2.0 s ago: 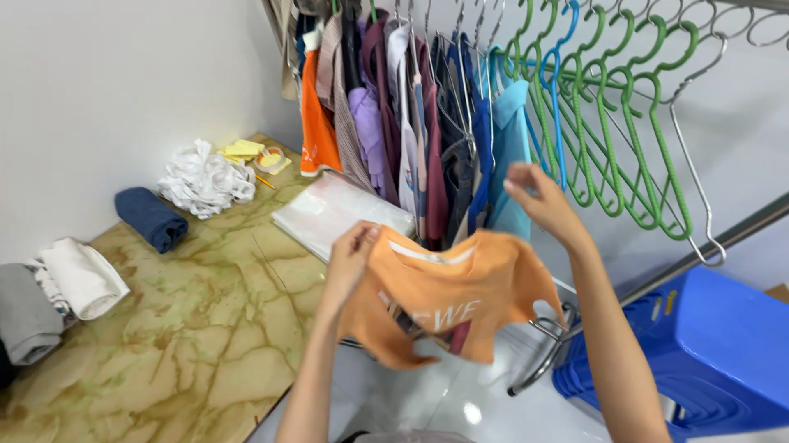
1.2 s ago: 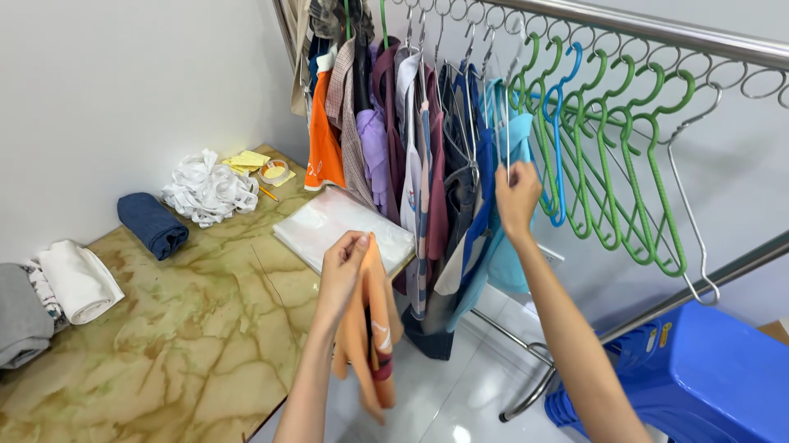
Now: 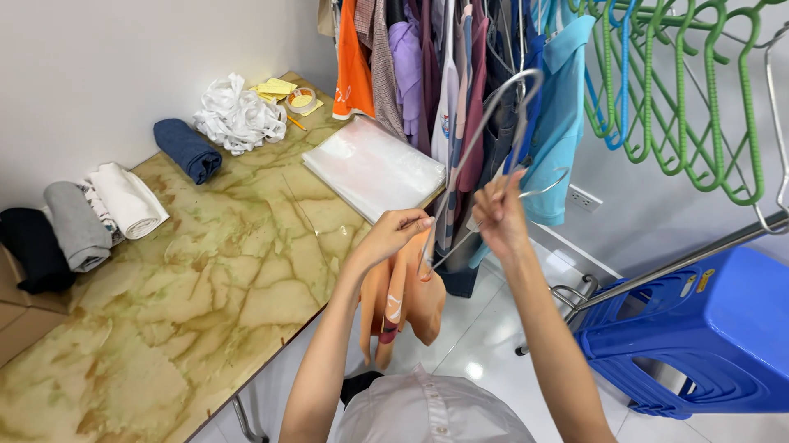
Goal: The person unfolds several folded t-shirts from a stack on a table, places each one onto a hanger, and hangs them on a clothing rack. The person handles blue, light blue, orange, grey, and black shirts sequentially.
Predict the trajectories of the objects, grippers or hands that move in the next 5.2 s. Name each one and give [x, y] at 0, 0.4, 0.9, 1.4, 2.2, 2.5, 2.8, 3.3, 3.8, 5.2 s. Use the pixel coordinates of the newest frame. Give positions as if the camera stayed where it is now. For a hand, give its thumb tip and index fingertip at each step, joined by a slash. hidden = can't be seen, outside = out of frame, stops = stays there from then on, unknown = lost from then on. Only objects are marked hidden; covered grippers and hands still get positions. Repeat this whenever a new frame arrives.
orange printed t-shirt: [401, 293] [407, 277] [399, 273] [425, 270] [423, 275] [402, 273] [386, 271] [493, 283] [627, 309] [528, 201]
silver wire hanger: [483, 172] [428, 233] [440, 230] [434, 222] [429, 221] [412, 217] [390, 214] [481, 219] [586, 195] [586, 87]
left hand: [428, 221]/[428, 231] [353, 202]/[357, 206] [335, 229]/[344, 236] [341, 237]/[341, 241] [381, 231]/[377, 231] [345, 225]/[345, 228] [326, 225]/[326, 227] [420, 212]/[416, 208] [530, 167]/[541, 135] [490, 133]/[492, 123]
right hand: [523, 170]/[497, 202] [452, 226]/[462, 243] [477, 201]/[478, 208] [451, 187]/[453, 201] [440, 217]/[437, 208] [500, 234]/[496, 221] [500, 242]/[499, 220] [548, 257]/[538, 260] [617, 244]/[609, 237] [580, 143]/[584, 141]

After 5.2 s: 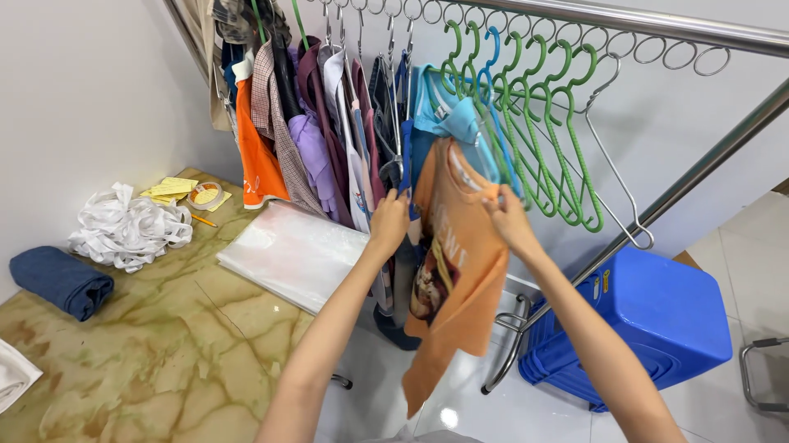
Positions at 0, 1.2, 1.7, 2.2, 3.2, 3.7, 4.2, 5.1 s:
orange printed t-shirt: [456, 258] [430, 191] [430, 210] [438, 226] [426, 228] stops
silver wire hanger: [475, 154] [424, 63] [429, 84] [417, 93] stops
left hand: [407, 203]/[406, 193] [408, 207]/[407, 219] [409, 208]/[411, 212] [424, 218]/[418, 209] [242, 303]/[251, 296] outside outside outside
right hand: [484, 199]/[486, 196] [429, 131]/[431, 131] [430, 168]/[436, 153] [426, 203]/[432, 177] [299, 279]/[290, 276] [145, 310]/[146, 313] [81, 398]/[92, 353] [68, 375]/[78, 369]

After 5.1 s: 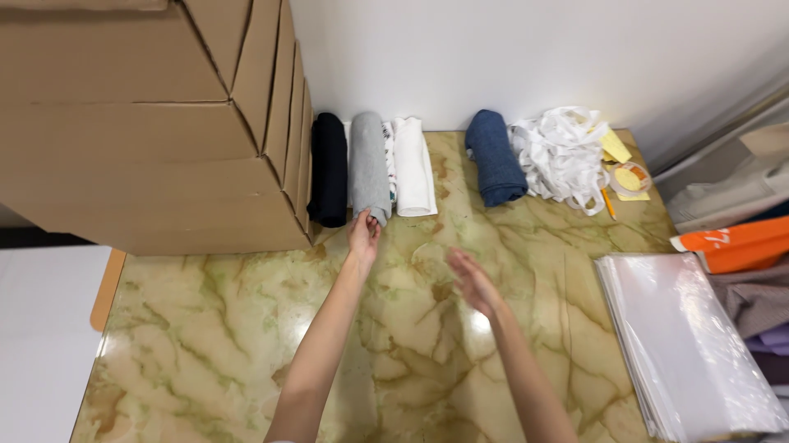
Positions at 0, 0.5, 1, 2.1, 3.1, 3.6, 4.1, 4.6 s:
grey t-shirt: [369, 166] [406, 260] [646, 362] outside outside outside outside outside
left hand: [371, 207]/[365, 215] [413, 297]/[406, 302] [580, 411]/[577, 409] outside outside/[690, 442] outside outside outside
right hand: [456, 254]/[452, 246] [445, 282]/[421, 292] [636, 354]/[615, 334] outside outside outside outside outside

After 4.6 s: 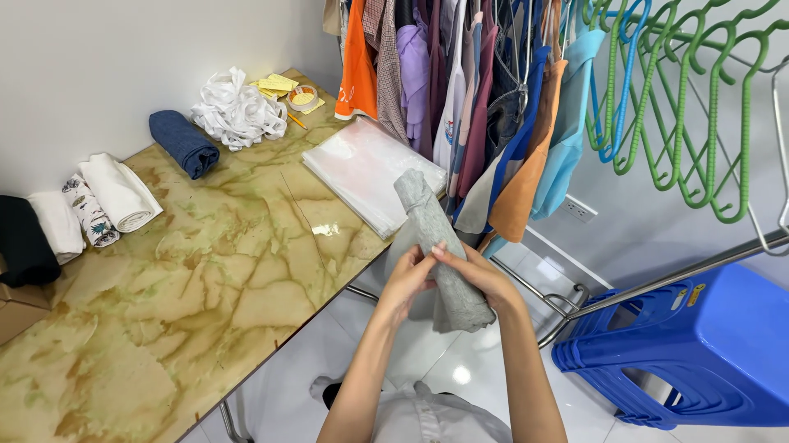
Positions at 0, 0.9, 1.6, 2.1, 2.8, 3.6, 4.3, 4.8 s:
grey t-shirt: [441, 258] [455, 258] [438, 277] [436, 279] [451, 259] [451, 255] [447, 255] [449, 287]
left hand: [448, 241]/[447, 248] [453, 247]/[457, 239] [449, 245]/[441, 243] [399, 228]/[412, 244] [448, 255]/[432, 232] [459, 244]/[469, 237] [473, 252]/[482, 249] [365, 217]/[373, 213]
right hand: [425, 245]/[440, 239] [485, 216]/[456, 224] [432, 233]/[445, 227] [453, 230]/[445, 228] [470, 233]/[473, 228] [456, 237]/[460, 235] [479, 237]/[472, 229] [554, 211]/[540, 214]

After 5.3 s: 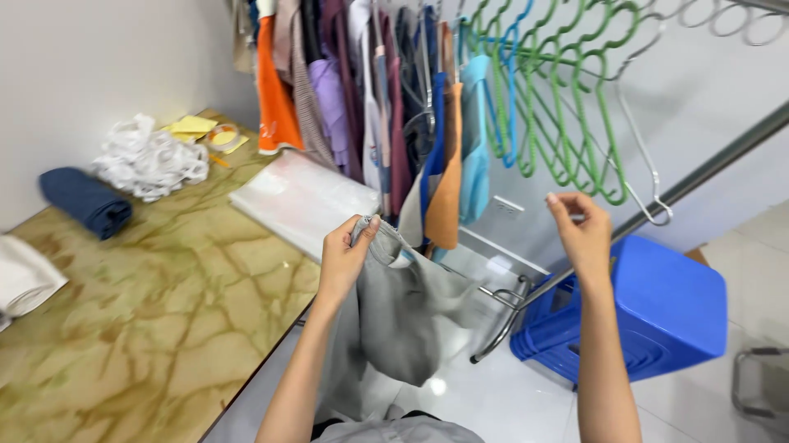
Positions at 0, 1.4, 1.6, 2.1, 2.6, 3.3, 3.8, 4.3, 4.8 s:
grey t-shirt: [394, 308] [393, 292] [387, 297] [389, 304] [384, 315] [377, 344] [394, 341] [389, 330] [414, 322]
silver wire hanger: [631, 135] [625, 156] [609, 166] [600, 231] [483, 215] [466, 228] [469, 237] [420, 261] [431, 271]
left hand: [377, 221]/[373, 242] [406, 200]/[396, 225] [402, 212]/[393, 237] [403, 233]/[398, 254] [406, 255]/[401, 266] [402, 266]/[404, 284] [402, 265]/[402, 288] [382, 269]/[387, 285] [331, 275]/[349, 273]
right hand: [548, 197]/[551, 200] [589, 238]/[581, 254] [578, 250]/[569, 271] [585, 264]/[555, 271] [513, 231]/[512, 258] [472, 239]/[481, 268] [465, 252]/[472, 280] [451, 263]/[461, 282] [463, 257]/[476, 272]

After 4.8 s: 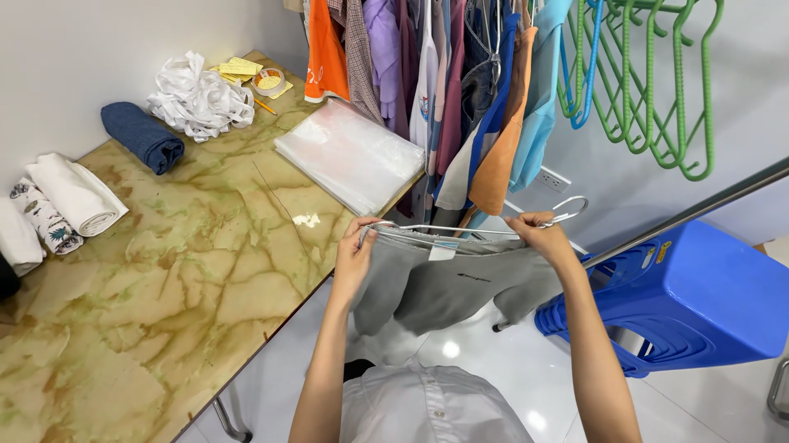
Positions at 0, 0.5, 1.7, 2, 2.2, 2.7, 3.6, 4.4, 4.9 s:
grey t-shirt: [450, 281] [462, 267] [441, 283] [438, 269] [447, 268] [516, 280] [662, 348] [613, 234] [602, 197]
silver wire hanger: [475, 231] [479, 227] [458, 230] [439, 211] [447, 201] [544, 236] [678, 263] [730, 83] [715, 61]
left hand: [372, 225]/[390, 225] [377, 233]/[389, 229] [413, 235]/[406, 238] [393, 213]/[385, 219] [400, 202]/[392, 209] [491, 223]/[480, 224] [677, 177]/[700, 173] [657, 148]/[645, 158] [634, 147]/[647, 159]
right hand: [507, 222]/[520, 238] [498, 210]/[516, 224] [479, 240]/[479, 219] [577, 256]/[575, 242] [599, 264]/[602, 247] [612, 279]/[617, 283] [737, 324]/[740, 330] [709, 158]/[712, 148] [677, 129]/[689, 121]

